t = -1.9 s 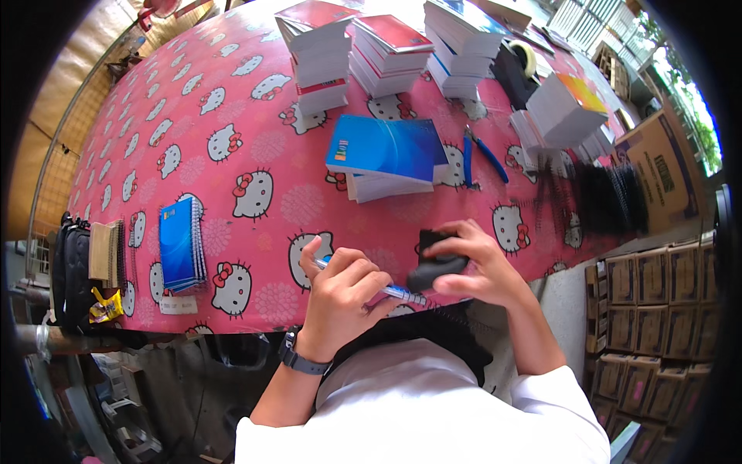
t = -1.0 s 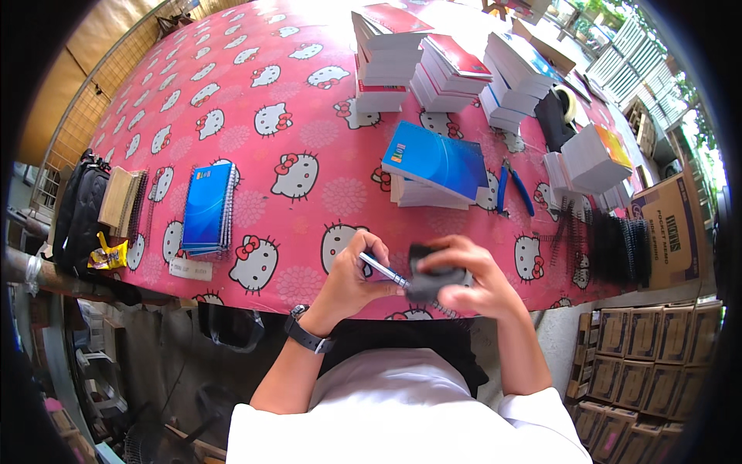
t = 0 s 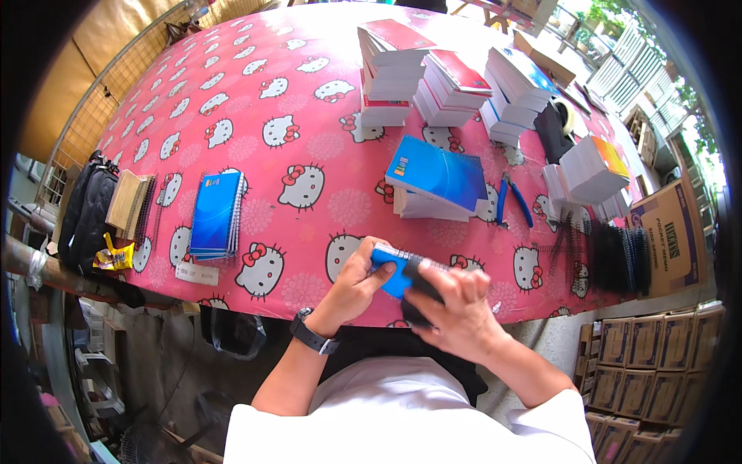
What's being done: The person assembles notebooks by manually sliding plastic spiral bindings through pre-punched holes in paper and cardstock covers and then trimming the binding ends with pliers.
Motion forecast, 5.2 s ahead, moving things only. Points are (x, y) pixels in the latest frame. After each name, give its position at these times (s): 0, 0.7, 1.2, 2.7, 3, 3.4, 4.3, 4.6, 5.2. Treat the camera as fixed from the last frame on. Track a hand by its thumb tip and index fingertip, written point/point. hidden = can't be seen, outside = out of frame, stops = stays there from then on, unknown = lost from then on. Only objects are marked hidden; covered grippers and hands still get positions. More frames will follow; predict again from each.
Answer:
black rubber pad: (422, 292) (429, 265) (425, 251) (422, 248) (422, 248) (453, 260) (478, 257) (481, 256) (500, 251)
blue notebook: (400, 274) (412, 299) (412, 303) (397, 299) (305, 235) (213, 212) (224, 207) stops
blue notebook: (434, 173) (434, 173) (434, 173) (434, 173) (434, 173) (434, 173) (449, 174) (446, 172) (440, 239)
left hand: (394, 266)/(390, 256) (387, 287)/(387, 278) (388, 289)/(389, 278) (400, 298)/(395, 283) (255, 237)/(236, 225) (190, 234)/(181, 243) (422, 195)/(438, 179) (426, 189)/(438, 174) (411, 270)/(435, 261)
right hand: (419, 327)/(405, 295) (428, 290)/(430, 262) (419, 276)/(429, 242) (400, 297)/(409, 282) (400, 298)/(413, 238) (466, 279)/(467, 247) (494, 270)/(490, 244) (503, 278)/(491, 244) (477, 243)/(461, 223)

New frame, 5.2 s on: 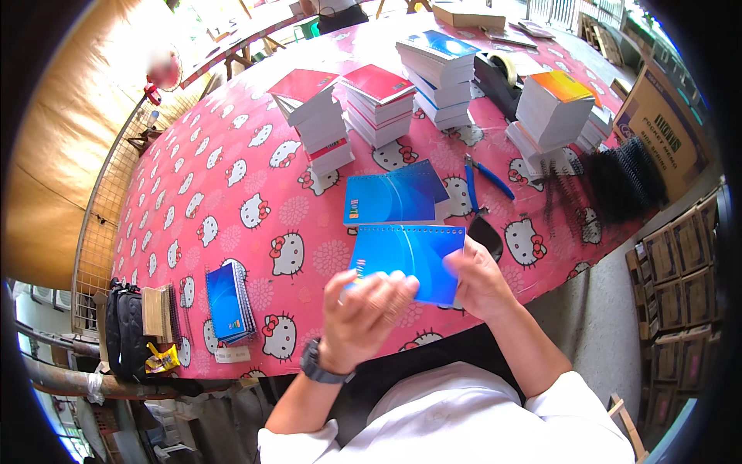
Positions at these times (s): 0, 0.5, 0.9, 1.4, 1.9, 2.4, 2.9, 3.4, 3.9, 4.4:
black rubber pad: (486, 237) (486, 237) (486, 237) (486, 237) (486, 237) (486, 237) (486, 237) (476, 247) (459, 311) (439, 315)
blue notebook: (406, 263) (384, 305) (415, 290) (415, 290) (415, 292) (408, 300) (410, 298) (399, 299) (406, 313) (399, 320)
black spiral coil: hidden hidden (555, 197) (545, 181) (523, 201) (474, 285) (466, 292) (473, 308) (485, 322) (498, 338)
left hand: (397, 297)/(411, 284) (376, 310)/(327, 282) (398, 299)/(420, 285) (398, 301)/(416, 284) (410, 298)/(412, 287) (412, 304)/(419, 293) (417, 304)/(418, 289) (444, 314)/(443, 298) (433, 326)/(422, 316) (433, 328)/(412, 299)
right hand: (446, 251)/(427, 236) (404, 292)/(406, 290) (569, 184)/(569, 184) (536, 188)/(548, 193) (536, 218)/(531, 182) (463, 296)/(456, 286) (461, 302)/(449, 288) (485, 258)/(489, 219) (494, 313)/(458, 304) (462, 334)/(445, 309)

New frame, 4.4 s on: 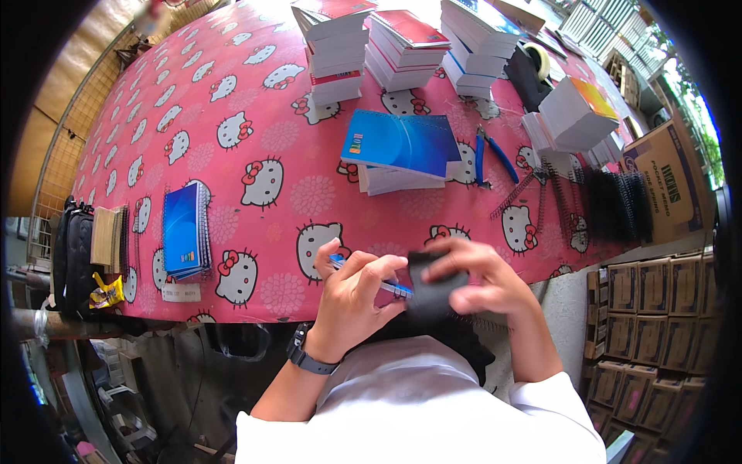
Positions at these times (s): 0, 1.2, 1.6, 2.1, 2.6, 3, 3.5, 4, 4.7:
black rubber pad: (434, 285) (429, 241) (426, 274) (420, 278) (406, 262) (402, 257) (389, 219) (383, 213) (383, 213)
blue notebook: (383, 282) (381, 273) (370, 269) (365, 278) (374, 280) (378, 285) (386, 279) (369, 290) (328, 299)
black spiral coil: (485, 321) (440, 284) (393, 263) (389, 286) (418, 298) (396, 288) (391, 272) (369, 263) (326, 283)
left hand: (413, 298)/(402, 261) (383, 275)/(361, 260) (375, 270)/(355, 262) (372, 279)/(352, 256) (373, 279)/(351, 258) (374, 281)/(352, 261) (376, 271)/(357, 254) (359, 266)/(354, 249) (346, 273)/(329, 258)
right hand: (452, 311)/(431, 279) (457, 267)/(425, 230) (430, 307)/(416, 279) (432, 302)/(415, 264) (424, 270)/(404, 255) (413, 273)/(396, 246) (395, 247)/(395, 203) (373, 269)/(368, 244) (344, 283)/(345, 256)

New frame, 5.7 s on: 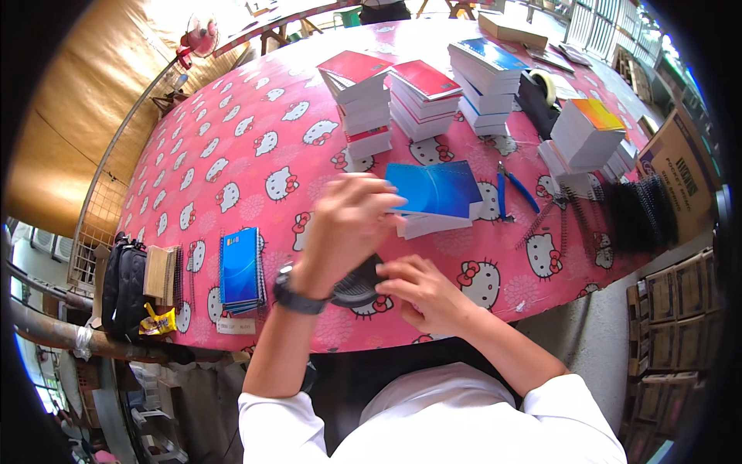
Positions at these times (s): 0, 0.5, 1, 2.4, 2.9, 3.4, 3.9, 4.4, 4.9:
black rubber pad: (358, 284) (357, 280) (358, 280) (357, 281) (357, 281) (357, 281) (357, 281) (357, 281) (342, 302)
blue notebook: (429, 190) (433, 187) (433, 192) (422, 298) (423, 291) (422, 292) (428, 292) (413, 292) (409, 318)
black spiral coil: (538, 219) (538, 219) (538, 219) (542, 215) (498, 281) (490, 285) (494, 291) (485, 312) (482, 320)
left hand: (387, 218)/(389, 197) (421, 216)/(429, 199) (423, 199)/(428, 188) (441, 305)/(459, 290) (443, 299)/(458, 286) (441, 302)/(458, 289) (451, 301)/(457, 280) (473, 319)/(474, 302) (462, 329)/(457, 310)
right hand: (404, 304)/(382, 290) (418, 325)/(402, 321) (394, 325)/(380, 313) (539, 208)/(539, 196) (486, 292)/(480, 280) (488, 292)/(480, 282) (493, 297)/(476, 270) (468, 270)/(454, 256) (353, 315)/(327, 263)

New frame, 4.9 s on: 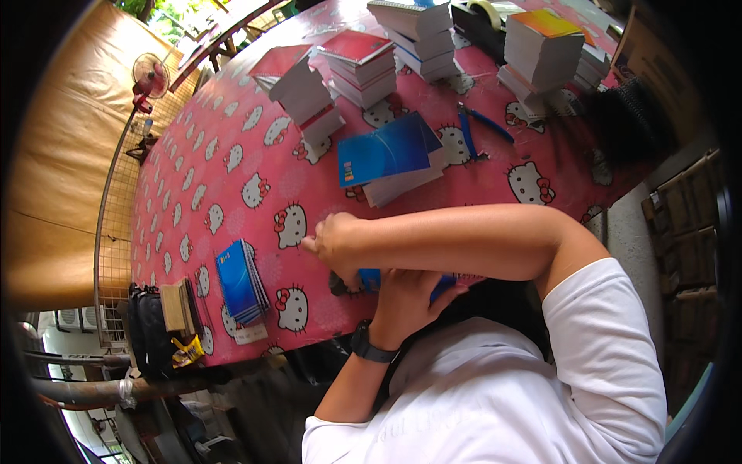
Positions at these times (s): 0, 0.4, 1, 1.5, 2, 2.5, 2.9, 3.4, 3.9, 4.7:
black rubber pad: (340, 282) (409, 192) (458, 252) (468, 219) (471, 194) (471, 194) (471, 194) (471, 208) (450, 258) (420, 239)
blue notebook: (403, 283) (402, 269) (410, 277) (409, 273) (402, 263) (403, 265) (400, 268) (412, 265) (406, 274) (409, 272)
black spiral coil: (474, 270) (474, 275) (486, 289) (476, 275) (448, 254) (451, 256) (461, 254) (475, 252) (474, 282) (424, 274)
left hand: (460, 282)/(450, 265) (452, 281)/(447, 261) (434, 290)/(418, 271) (430, 282)/(430, 263) (419, 268)/(417, 253) (425, 273)/(425, 256) (432, 273)/(431, 260) (426, 270)/(415, 262) (433, 281)/(415, 253) (416, 279)/(384, 264)
right hand: (353, 292)/(318, 247) (427, 227)/(393, 191) (468, 272)/(455, 245) (474, 252)/(468, 209) (461, 262)/(459, 252) (462, 251)/(462, 242) (471, 264)/(458, 243) (481, 240)/(462, 198) (476, 276)/(445, 256) (429, 268)/(420, 241)

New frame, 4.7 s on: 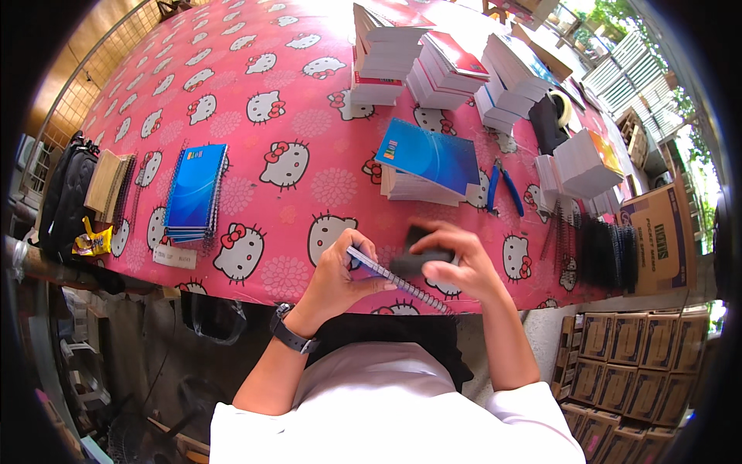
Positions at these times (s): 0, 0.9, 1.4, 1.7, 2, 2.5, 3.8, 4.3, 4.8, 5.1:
black rubber pad: (420, 253) (476, 241) (476, 241) (476, 241) (476, 241) (476, 241) (523, 251) (529, 219) stops
blue notebook: (392, 278) (418, 267) (379, 264) (305, 256) (203, 191) (226, 192) (193, 184) stops
blue notebook: (423, 157) (423, 157) (423, 157) (423, 157) (423, 157) (423, 157) (423, 157) (401, 155) (405, 227) (423, 231)
black spiral coil: (408, 288) (438, 260) (386, 253) (287, 239) (190, 170) (202, 190) (173, 181) stops
slotted wooden jig: (109, 184) (109, 184) (109, 184) (109, 184) (109, 184) (109, 184) (395, 293) (408, 244) stops
left hand: (386, 286)/(367, 257) (406, 264)/(396, 246) (383, 259)/(373, 246) (302, 239)/(287, 226) (172, 205)/(156, 207) (183, 198)/(188, 190) (367, 306)/(379, 267) (378, 144)/(372, 133) (362, 215)/(349, 192) (381, 216)/(376, 202)
right hand: (424, 286)/(416, 254) (418, 278)/(436, 244) (364, 264)/(383, 243) (288, 242)/(289, 225) (201, 159)/(211, 96) (230, 142)/(232, 142) (470, 256)/(473, 246) (464, 260)/(471, 232) (435, 254)/(454, 231) (453, 253)/(462, 242)

